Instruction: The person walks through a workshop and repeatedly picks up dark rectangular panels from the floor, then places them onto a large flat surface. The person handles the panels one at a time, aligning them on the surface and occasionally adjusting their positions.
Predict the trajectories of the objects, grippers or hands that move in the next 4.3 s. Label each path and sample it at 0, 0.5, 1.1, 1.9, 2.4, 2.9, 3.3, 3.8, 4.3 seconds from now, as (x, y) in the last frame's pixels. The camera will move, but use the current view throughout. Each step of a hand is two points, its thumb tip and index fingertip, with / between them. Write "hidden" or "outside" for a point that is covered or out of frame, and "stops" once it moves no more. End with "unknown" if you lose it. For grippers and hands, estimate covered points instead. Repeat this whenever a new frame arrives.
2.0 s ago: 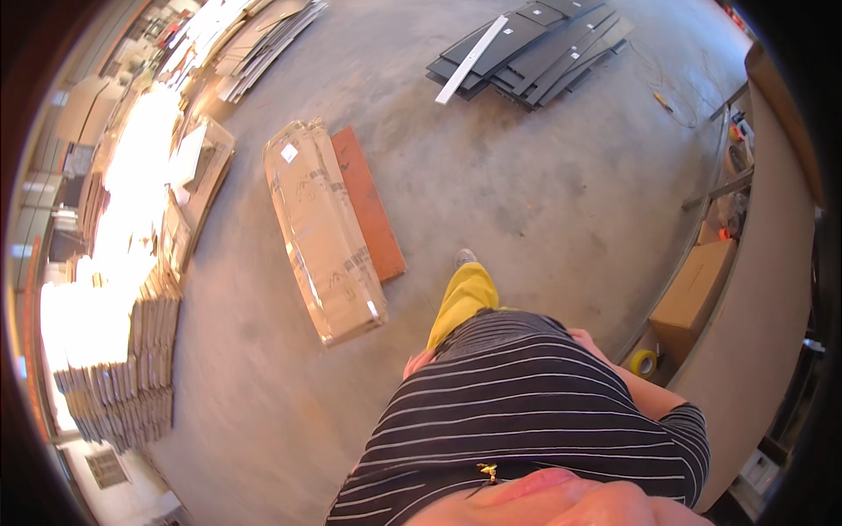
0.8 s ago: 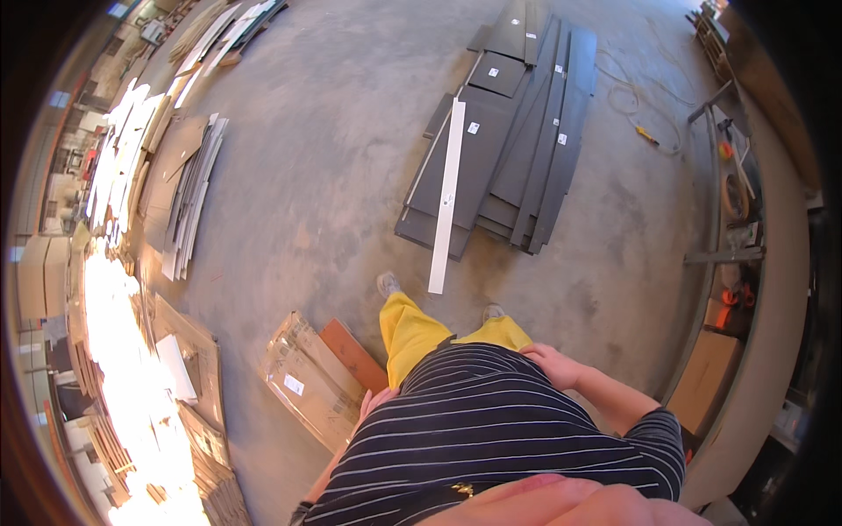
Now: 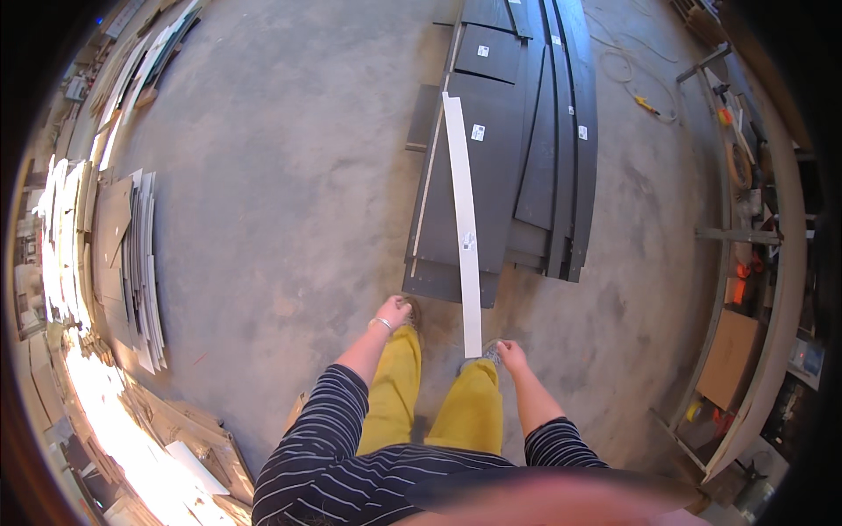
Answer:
long white strip: (466, 224) (466, 220) (555, 186) (550, 182) (533, 180) (528, 176) (529, 164) (522, 173) (522, 173)
left hand: (410, 306)/(399, 297) (420, 300)/(407, 291) (419, 207)/(409, 212) (415, 199)/(409, 200) (414, 198)/(407, 204) (414, 198)/(408, 205) (417, 199)/(413, 206) stops
right hand: (494, 344)/(503, 342) (467, 318)/(472, 323) (544, 260)/(547, 267) (537, 236)/(551, 232) (522, 237)/(535, 227) (522, 232)/(534, 224) (515, 233)/(527, 223) (500, 238)/(519, 226) unknown

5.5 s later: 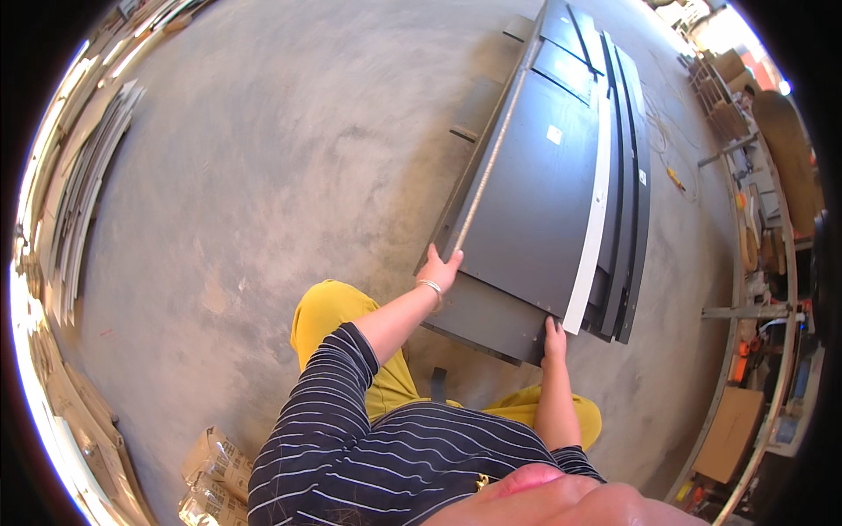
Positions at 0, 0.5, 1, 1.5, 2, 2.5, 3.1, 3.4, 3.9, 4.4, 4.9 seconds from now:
long dark grooved panel: (489, 316) (495, 342) (521, 356) (577, 438) (648, 229) (617, 268) (606, 344) (595, 343) (601, 344) (588, 354) (630, 353)
medium dark grooved panel: (533, 187) (541, 197) (559, 204) (609, 253) (591, 353) (544, 432) (566, 485) (561, 484) (572, 480) (569, 476) (594, 487)
small square dark panel: (563, 70) (556, 69) (568, 74) (613, 92) (643, 168) (629, 243) (618, 333) (608, 331) (626, 331) (624, 335) (656, 338)
medium plain dark panel: (560, 29) (539, 24) (554, 26) (603, 42) (648, 97) (649, 140) (627, 176) (615, 171) (631, 171) (635, 178) (675, 155)
narrow dark strip panel: (587, 39) (574, 37) (583, 37) (621, 52) (666, 113) (676, 153) (653, 186) (643, 181) (655, 180) (664, 188) (695, 164)
left hand: (459, 252)/(428, 246) (466, 270)/(448, 277) (489, 285)/(470, 297) (551, 392)/(524, 396) (551, 310)/(548, 323) (533, 360)/(511, 362) (547, 182)/(521, 200) (546, 163)/(517, 185) (546, 165)/(521, 188) (534, 167)/(506, 187) (603, 137)/(565, 154)
right hand: (549, 317)/(547, 316) (571, 344)/(557, 343) (618, 277)/(593, 286) (650, 332)/(638, 338) (615, 445)/(611, 441) (588, 469)/(575, 467) (581, 517)/(575, 518) (572, 522)/(568, 522) outside outside outside

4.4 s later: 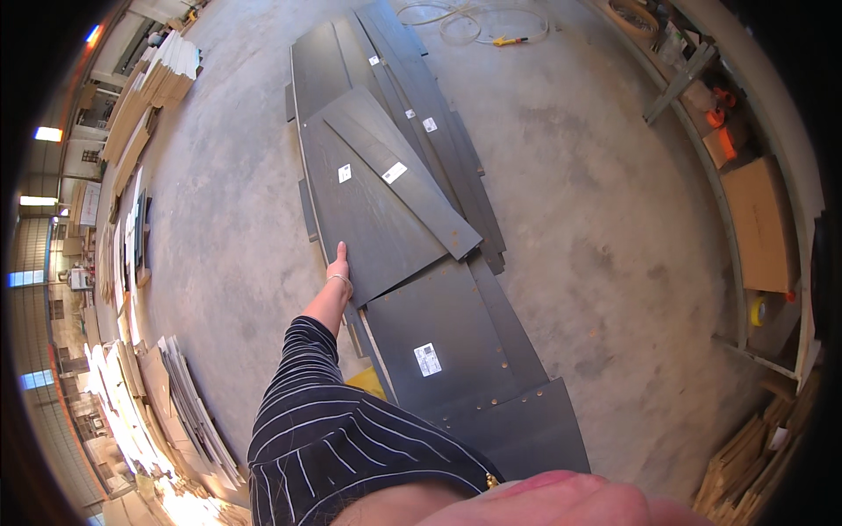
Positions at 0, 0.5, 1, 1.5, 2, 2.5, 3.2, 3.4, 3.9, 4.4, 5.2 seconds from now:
long dark grooved panel: (504, 320) (526, 303) (546, 304) (564, 316) (571, 346) (571, 339) (430, 313) (430, 313) (430, 313) (430, 313) (522, 494)
medium dark grooved panel: (526, 437) (533, 443) (517, 475) (504, 477) (490, 470) (501, 474) (524, 496) (524, 496) (524, 496) (524, 496) (514, 503)
small square dark panel: (438, 345) (441, 345) (456, 355) (448, 358) (441, 366) (445, 370) (446, 386) (446, 386) (446, 386) (446, 386) (436, 422)
medium plain dark panel: (368, 204) (348, 171) (349, 136) (364, 123) (372, 117) (370, 131) (344, 151) (344, 151) (344, 151) (344, 151) outside
narrow dark strip panel: (397, 175) (387, 123) (406, 69) (438, 60) (466, 53) (452, 67) (430, 77) (430, 77) (430, 77) (430, 77) outside
left hand: (341, 243)/(350, 260) (324, 210)/(333, 230) (311, 177)/(332, 198) (340, 156)/(357, 179) (354, 151)/(372, 172) (348, 157)/(360, 182) (316, 277)/(315, 254) (326, 343)/(330, 325) (395, 490)/(406, 492) outside/(479, 525) outside
right hand: (579, 492)/(595, 494) (583, 495)/(595, 495) (568, 501)/(576, 502) (537, 521)/(547, 521) outside outside outside outside (358, 525)/outside outside outside

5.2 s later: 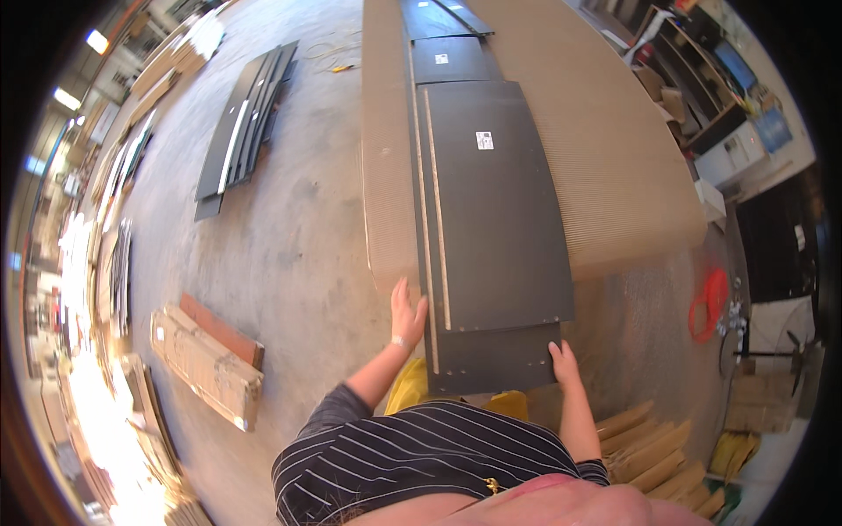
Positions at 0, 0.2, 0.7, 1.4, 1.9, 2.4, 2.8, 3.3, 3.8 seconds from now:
long dark grooved panel: (489, 358) (480, 339) (448, 186) (458, 148) (470, 148) (475, 163) (465, 155) (463, 139) (474, 174)
medium dark grooved panel: (493, 197) (485, 193) (538, 225) (539, 179) (540, 157) (544, 160) (545, 197) (533, 164) (538, 160)
small square dark panel: (447, 59) (446, 60) (477, 83) (471, 55) (469, 44) (472, 48) (482, 61) (473, 45) (486, 51)
medium plain dark panel: (432, 18) (437, 22) (452, 33) (443, 10) (447, 14) (451, 17) (455, 21) (446, 7) hidden
narrow dark strip panel: (463, 13) (469, 18) (482, 25) (467, 1) (477, 11) (487, 22) (485, 13) outside hidden
left hand: (427, 298)/(408, 280) (428, 336)/(419, 340) (482, 380)/(470, 381) (490, 306)/(476, 312) (491, 265)/(480, 276) (492, 295)/(487, 309) (487, 344)/(479, 351) (477, 295)/(473, 309) (407, 275)/(395, 284)
right hand: (550, 344)/(554, 343) (547, 333)/(550, 332) (586, 365)/(588, 365) (596, 288)/(596, 292) (597, 248)/(593, 260) (601, 254)/(594, 263) (597, 307)/(590, 315) (588, 264)/(584, 272) (599, 262)/(588, 273)

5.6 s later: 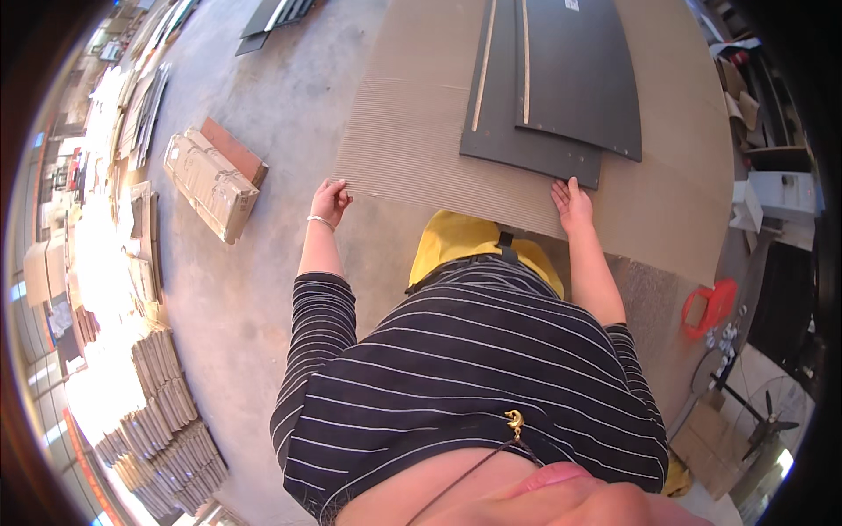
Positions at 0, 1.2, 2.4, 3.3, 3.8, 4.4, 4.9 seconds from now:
long dark grooved panel: (500, 85) (502, 22) (494, 96) outside stops
medium dark grooved panel: (579, 66) (574, 62) (553, 84) (577, 55) stops
large corrugated cardboard sheet: (658, 131) (529, 26) stops
left hand: (342, 181)/(338, 181) (442, 99)/(431, 87) (486, 121)/(476, 119) (305, 171)/(305, 176) (280, 109)/(284, 113) outside outside
right hand: (569, 178)/(564, 181) (630, 125)/(642, 131) (600, 145)/(616, 144) (525, 167)/(546, 145) (442, 6)/(451, 5) outside outside

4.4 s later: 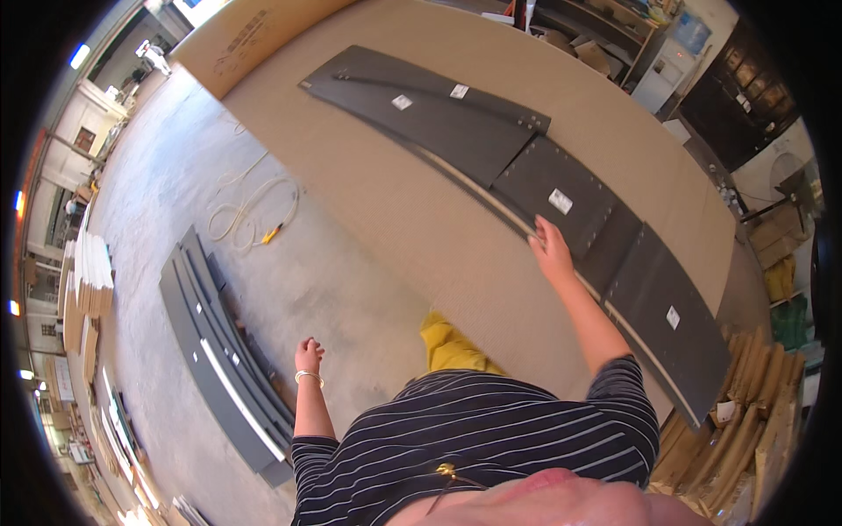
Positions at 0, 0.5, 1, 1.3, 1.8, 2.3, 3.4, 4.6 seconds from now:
small square dark panel: (558, 195) (558, 195) (558, 195) (558, 195) (558, 195) (558, 195) (511, 290) hidden
medium plain dark panel: (434, 121) (434, 121) (434, 121) (418, 117) (357, 144) (341, 186) (339, 162) (339, 162)
narrow dark strip panel: (457, 92) (467, 105) (501, 96) (502, 91) (502, 91) (502, 91) (502, 91) hidden
left hand: (313, 342)/(315, 340) (379, 235)/(371, 222) (424, 153)/(410, 137) (422, 151)/(399, 137) (355, 190)/(335, 181) (326, 231)/(311, 222) (345, 261)/(331, 248) (373, 467)/(378, 465)
right hand: (530, 240)/(538, 219) (522, 117)/(533, 104) (554, 135)/(558, 121) (494, 118)/(502, 109) (421, 162)/(438, 147) (428, 188)/(438, 171) (496, 331)/(499, 304) (333, 343)/(338, 336)

